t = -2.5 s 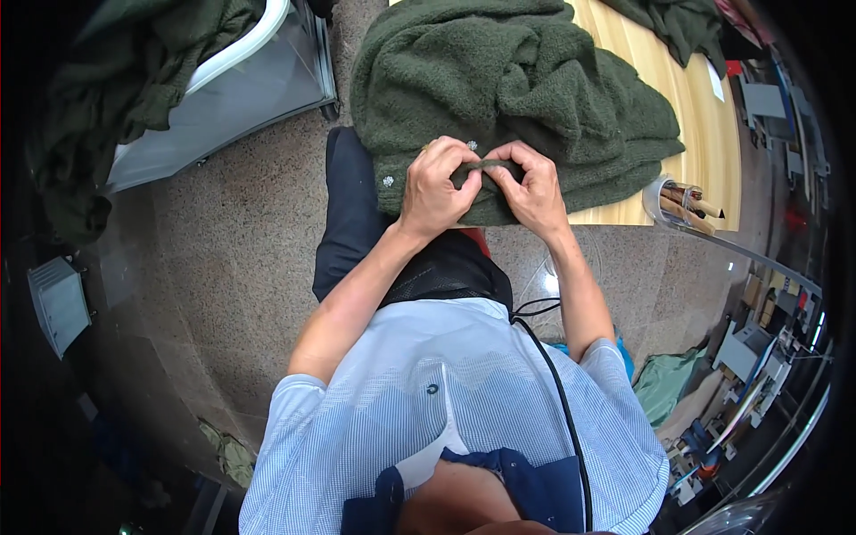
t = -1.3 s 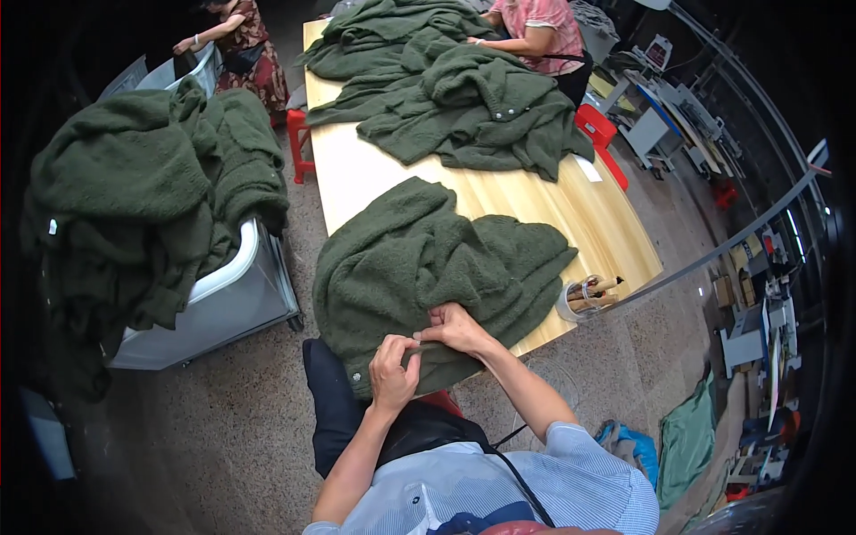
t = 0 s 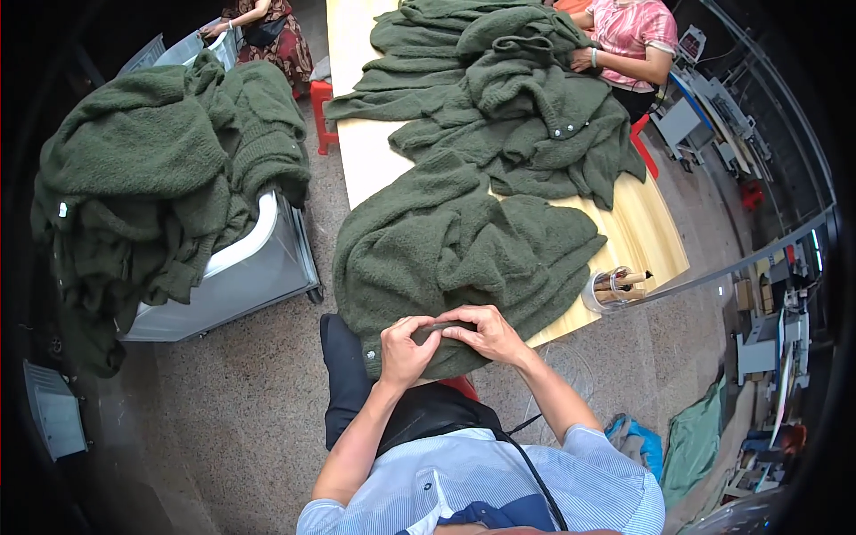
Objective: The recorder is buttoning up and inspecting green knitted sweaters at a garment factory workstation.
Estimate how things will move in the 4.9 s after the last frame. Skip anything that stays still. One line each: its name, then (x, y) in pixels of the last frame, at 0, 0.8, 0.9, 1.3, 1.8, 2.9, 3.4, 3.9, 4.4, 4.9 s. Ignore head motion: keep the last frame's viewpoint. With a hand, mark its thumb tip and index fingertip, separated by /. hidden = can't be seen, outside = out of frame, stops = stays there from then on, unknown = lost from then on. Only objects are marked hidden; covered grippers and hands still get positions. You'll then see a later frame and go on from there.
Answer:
green knitted button-up sweater: (455, 265) (456, 253) (459, 251) (455, 266) (453, 267) (454, 283) (447, 275) (453, 274) (450, 273) (446, 279)
left hand: (436, 331)/(431, 319) (433, 326)/(436, 316) (434, 326)/(438, 316) (432, 339)/(438, 331) (437, 329)/(442, 322) (429, 332)/(416, 327) (449, 336)/(443, 319) (448, 341)/(441, 333) (446, 339)/(436, 330) (441, 337)/(435, 328)
right hand: (445, 334)/(441, 318) (447, 323)/(442, 314) (449, 322)/(444, 314) (449, 333)/(441, 328) (451, 324)/(447, 318) (473, 337)/(482, 324) (476, 302)/(481, 288) (540, 255)/(534, 239) (467, 271)/(474, 265) (428, 282)/(439, 284)

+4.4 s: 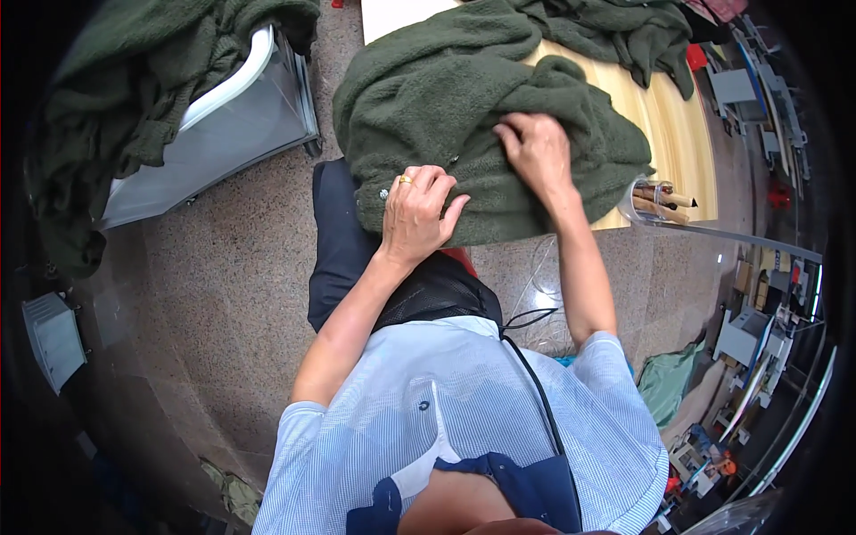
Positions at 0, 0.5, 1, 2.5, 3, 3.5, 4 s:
green knitted button-up sweater: (479, 123) (474, 126) (482, 122) (491, 108) (493, 104) (486, 112) (480, 130)
left hand: (463, 200)/(453, 186) (456, 196)/(451, 183) (479, 194)/(474, 182) (465, 185)/(459, 176) (467, 185)/(464, 175) (463, 190)/(460, 183) (465, 174)/(463, 171)
right hand: (499, 126)/(508, 122) (452, 127)/(465, 132) (465, 160)/(496, 161) (479, 183)/(480, 175) (482, 181)/(480, 173) (479, 189)/(478, 182) (492, 179)/(488, 163)

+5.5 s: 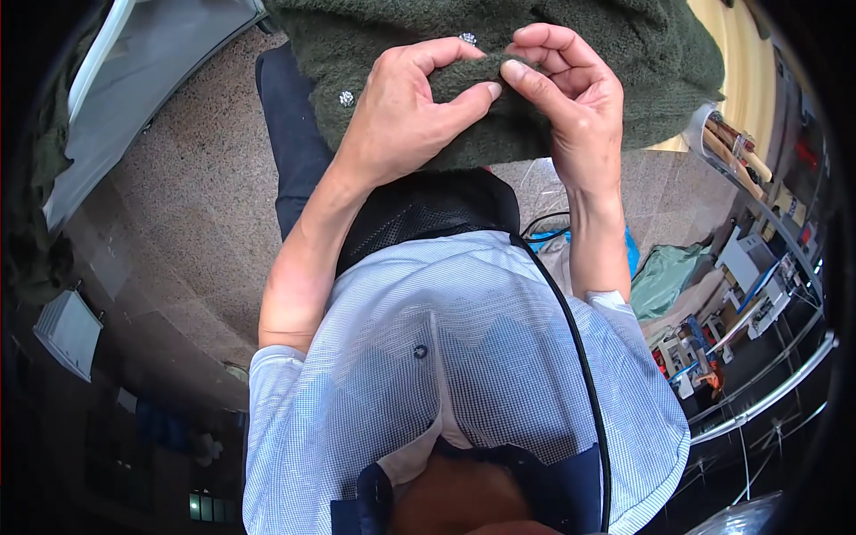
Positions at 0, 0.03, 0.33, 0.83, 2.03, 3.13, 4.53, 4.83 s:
green knitted button-up sweater: (488, 47) (489, 49) (492, 49) (492, 36) outside outside stops
left hand: (493, 93)/(473, 69) (494, 92)/(476, 69) (490, 80)/(485, 69) (488, 84)/(479, 68) (472, 87)/(471, 70) (451, 73)/(452, 59) (456, 65)/(456, 44) (449, 62)/(453, 42)
right hand: (512, 71)/(514, 36) (516, 69)/(518, 35) (526, 67)/(518, 30) (493, 93)/(498, 32) (490, 49)/(473, 28) (471, 45)/(461, 40) (474, 58)/(463, 43) (479, 56)/(469, 40)

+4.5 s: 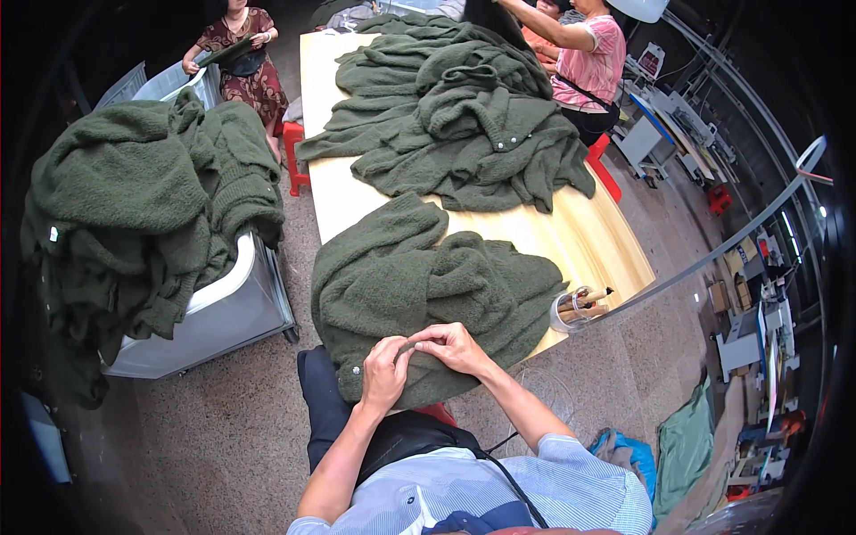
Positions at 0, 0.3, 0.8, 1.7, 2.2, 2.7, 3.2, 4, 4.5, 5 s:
green knitted button-up sweater: (425, 288) (426, 286) (425, 286) (425, 288) (425, 288) (422, 297) (421, 307) (415, 311) (399, 318) (402, 317)
left hand: (409, 352)/(407, 341) (406, 351)/(406, 341) (405, 352)/(408, 341) (408, 352)/(410, 344) (409, 347)/(407, 340) (412, 339)/(413, 334) (418, 347)/(415, 347) (339, 354)/(317, 342) (353, 377)/(339, 375) (353, 382)/(333, 361)
right hand: (417, 347)/(411, 341) (418, 345)/(413, 338) (420, 343)/(415, 338) (419, 341)/(414, 336) (421, 338)/(421, 326) (426, 334)/(430, 322) (428, 338)/(427, 318) (436, 352)/(442, 336) (454, 323)/(459, 315) (393, 316)/(413, 320)

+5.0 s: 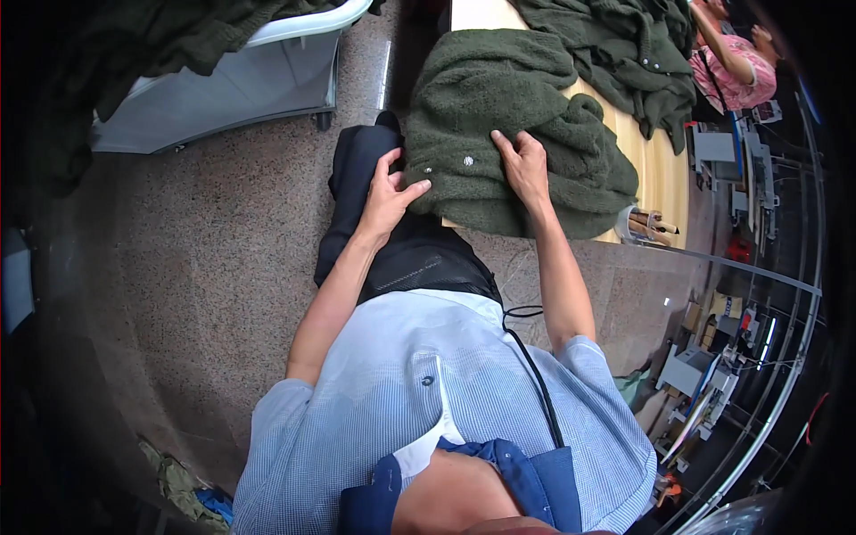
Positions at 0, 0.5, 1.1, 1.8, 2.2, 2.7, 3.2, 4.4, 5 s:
green knitted button-up sweater: (508, 140) (509, 154) (506, 168) outside hidden hidden hidden hidden hidden
green knitted button-up sweater: hidden hidden hidden hidden hidden (721, 57) (721, 57) (721, 57) (702, 32)
left hand: (426, 183)/(406, 154) (458, 214)/(448, 190) (552, 283)/(565, 248) unknown
right hand: (497, 135)/(511, 149) (526, 200)/(530, 189) (550, 241)/(551, 226) (575, 193)/(567, 197) (546, 201)/(550, 206) (535, 189)/(545, 184) (571, 143)/(584, 135) (622, 88)/(632, 92) (658, 94)/(661, 92)

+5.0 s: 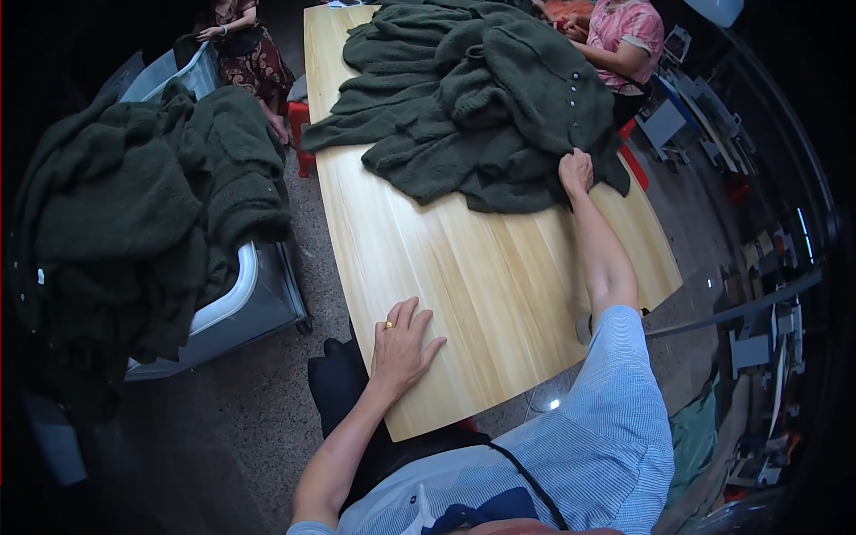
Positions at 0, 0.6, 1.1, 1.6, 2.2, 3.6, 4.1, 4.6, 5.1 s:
green knitted button-up sweater: (542, 80) (585, 95) (719, 297) (641, 408) (475, 416) (466, 417) (472, 400) (527, 437) (470, 377)
left hand: (441, 342)/(428, 315) (441, 339)/(429, 313) (439, 335)/(423, 307) (429, 336)/(407, 296) (368, 413)/(366, 413) (310, 484)/(311, 470) (332, 426)/(325, 405) (442, 318)/(452, 280) (316, 257)/(317, 244)
right hand: (571, 155)/(574, 147) (558, 157)/(563, 154) (501, 230)/(510, 232) (452, 371)/(462, 369) (460, 399)/(471, 368) (532, 408)/(524, 398) (565, 369)/(565, 367) (516, 342)/(542, 318) (492, 368)/(508, 346)

